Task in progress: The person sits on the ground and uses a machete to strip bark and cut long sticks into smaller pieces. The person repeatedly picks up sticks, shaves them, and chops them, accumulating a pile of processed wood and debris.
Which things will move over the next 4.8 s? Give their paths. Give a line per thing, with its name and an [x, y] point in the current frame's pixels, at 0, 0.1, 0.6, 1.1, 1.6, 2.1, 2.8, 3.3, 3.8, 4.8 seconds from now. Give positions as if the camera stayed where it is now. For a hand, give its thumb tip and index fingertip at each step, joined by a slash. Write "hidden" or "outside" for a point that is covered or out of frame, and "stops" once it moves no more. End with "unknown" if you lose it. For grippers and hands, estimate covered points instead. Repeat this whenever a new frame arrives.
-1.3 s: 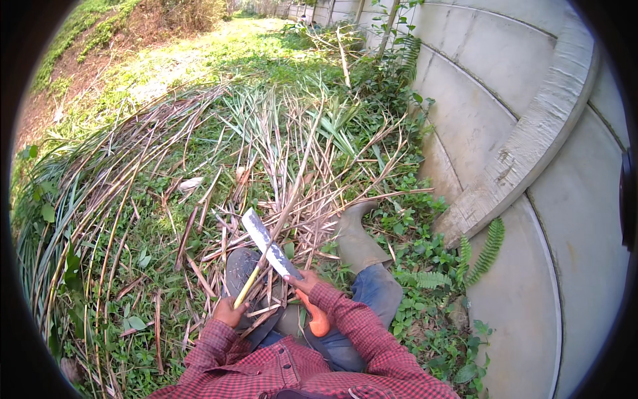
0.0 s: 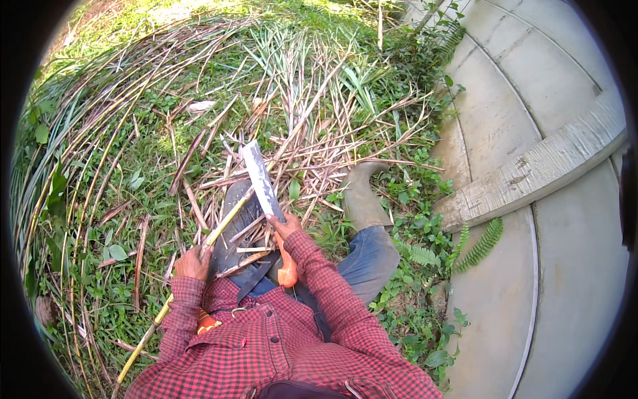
machete with orange handle: [271, 209] [263, 228] [265, 229] [267, 226] [269, 225] [279, 229] [283, 200] [300, 173] [301, 182] [305, 220]
long yellow cane stalk: [234, 211] [230, 216] [229, 218] [229, 218] [229, 218] [229, 218] [228, 219] [237, 209] [238, 207] [242, 196]
left hand: [211, 250]/[200, 254] [211, 248]/[201, 252] [214, 260]/[208, 258] [198, 304]/[200, 316] [188, 312]/[190, 330] [192, 307]/[194, 315] [202, 257]/[195, 253] [204, 255]/[201, 259] [205, 257]/[201, 259] [261, 170]/[256, 175]
right hand: [267, 220]/[271, 221] [262, 235]/[268, 236] [268, 238]/[271, 239] [269, 234]/[269, 234] [268, 230]/[268, 230] [274, 230]/[276, 235] [277, 201]/[280, 205] [295, 175]/[300, 180] [294, 185]/[297, 191] [303, 222]/[300, 228]

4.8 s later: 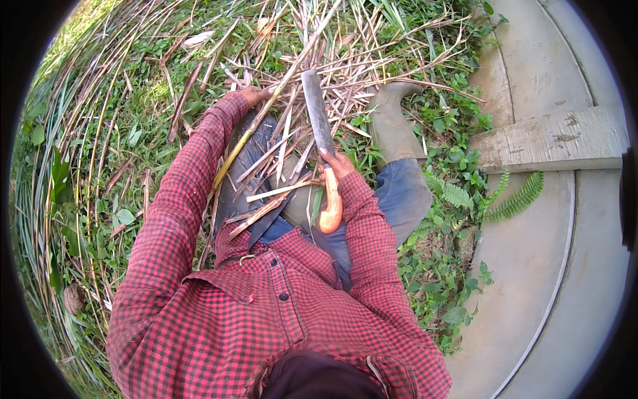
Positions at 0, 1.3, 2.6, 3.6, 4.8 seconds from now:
machete with orange handle: [325, 148] [320, 134] [261, 94] [284, 130] [325, 98]
long yellow cane stalk: [254, 125] [236, 131] [185, 109] [229, 142] [232, 128]
left hand: [272, 94]/[267, 100] [209, 184]/[200, 181] [162, 152]/[158, 165] [219, 165]/[209, 160] [214, 167]/[202, 167]
right hand: [322, 150]/[320, 156] [316, 137]/[314, 142] [252, 98]/[254, 102] [279, 134]/[287, 138] [319, 99]/[319, 103]

